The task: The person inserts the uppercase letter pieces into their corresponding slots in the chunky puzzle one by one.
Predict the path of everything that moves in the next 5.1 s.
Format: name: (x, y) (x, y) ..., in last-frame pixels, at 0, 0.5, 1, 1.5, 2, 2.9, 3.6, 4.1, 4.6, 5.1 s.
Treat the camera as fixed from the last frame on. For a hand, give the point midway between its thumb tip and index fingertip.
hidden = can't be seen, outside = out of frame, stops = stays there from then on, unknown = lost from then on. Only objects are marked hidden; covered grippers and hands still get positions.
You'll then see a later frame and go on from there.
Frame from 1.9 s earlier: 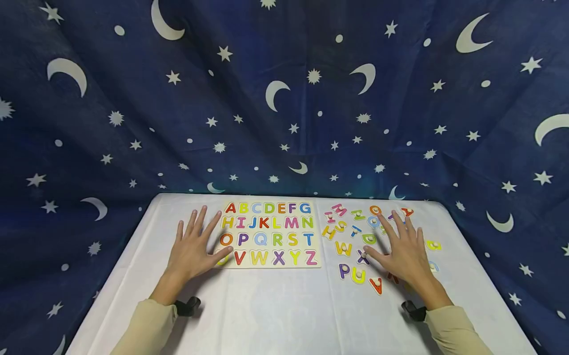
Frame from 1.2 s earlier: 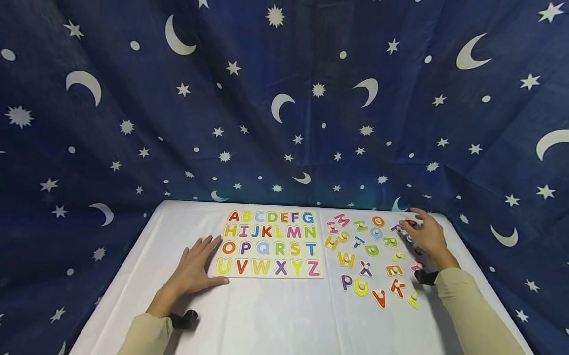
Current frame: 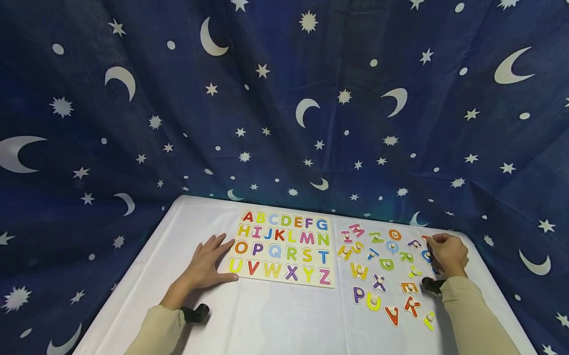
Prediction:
red letter A piece: (426, 238) (397, 225) (350, 216) (301, 214) (266, 212) (247, 217) stops
right hand: (437, 241) (403, 225) (355, 216) (304, 214) (270, 212) (250, 215) (249, 216) (259, 212) (286, 212) (308, 214)

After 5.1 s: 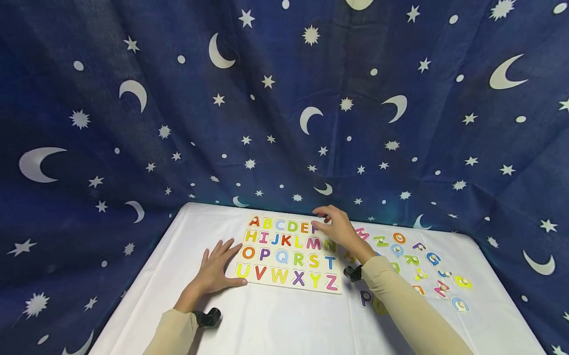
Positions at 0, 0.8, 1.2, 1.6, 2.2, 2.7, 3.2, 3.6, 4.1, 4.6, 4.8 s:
yellow letter B piece: (463, 282) (463, 282) (463, 282) (463, 282) (463, 282) (463, 282) (463, 282) (463, 282) (460, 280) (449, 264) (423, 245)
right hand: (314, 219) (347, 223) (362, 225) (382, 228) (412, 238) (434, 247) (456, 253) (468, 267) (473, 285) (458, 265) (431, 245)

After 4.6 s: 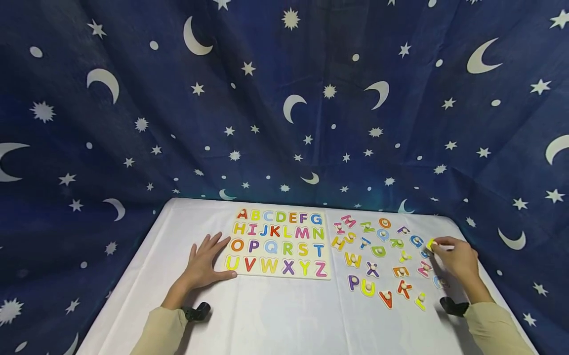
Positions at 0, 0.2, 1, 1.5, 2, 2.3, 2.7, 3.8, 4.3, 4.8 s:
yellow letter B piece: (431, 245) (407, 228) (307, 207) (267, 211) (254, 214) stops
right hand: (440, 245) (414, 228) (311, 208) (269, 213) (255, 214) (255, 214) (256, 213) (318, 216) (356, 220) (417, 248)

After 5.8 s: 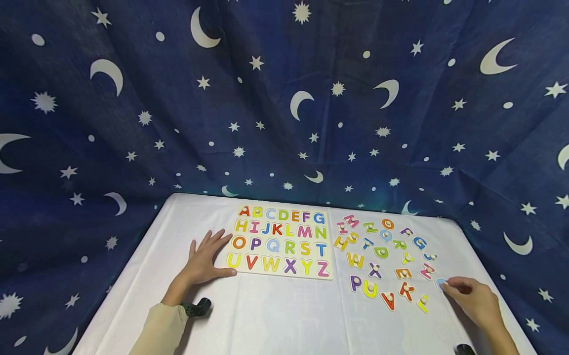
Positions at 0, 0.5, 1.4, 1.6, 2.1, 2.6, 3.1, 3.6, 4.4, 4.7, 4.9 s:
light blue letter C piece: (442, 284) (434, 265) (337, 211) (317, 210) (278, 209) (270, 212) stops
right hand: (450, 286) (441, 267) (341, 212) (321, 211) (280, 212) (271, 214) (271, 214) (300, 211) (377, 241) (383, 252) (385, 255)

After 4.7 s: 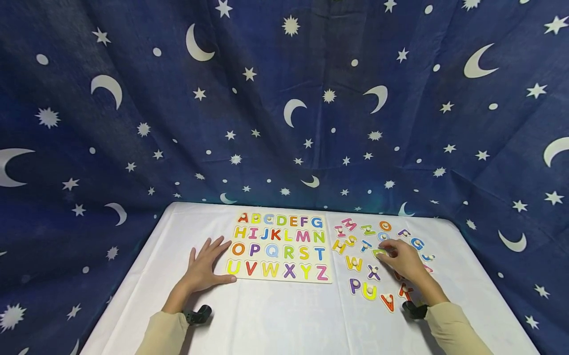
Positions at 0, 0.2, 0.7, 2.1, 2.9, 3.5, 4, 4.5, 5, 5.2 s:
green letter D piece: (378, 253) (378, 254) (378, 253) (289, 216) (281, 220) stops
right hand: (381, 254) (383, 256) (384, 255) (292, 216) (283, 221) (282, 217) (308, 221) (370, 241) (402, 271) (406, 275)

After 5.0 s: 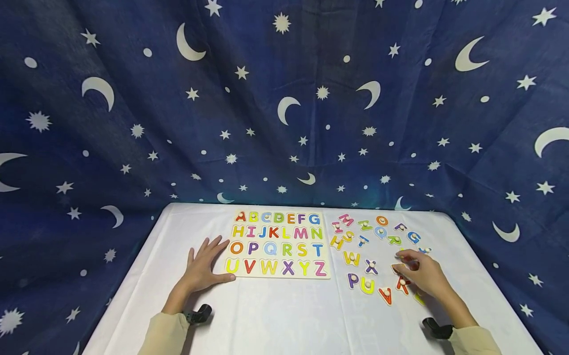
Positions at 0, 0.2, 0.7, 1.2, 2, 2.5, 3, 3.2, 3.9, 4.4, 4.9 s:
orange letter E piece: (398, 268) (397, 268) (397, 267) (392, 254) (336, 215) (304, 211) (291, 217) stops
right hand: (399, 264) (403, 268) (405, 271) (397, 255) (340, 216) (306, 212) (293, 217) (292, 218) (291, 219) (301, 214) (330, 212)

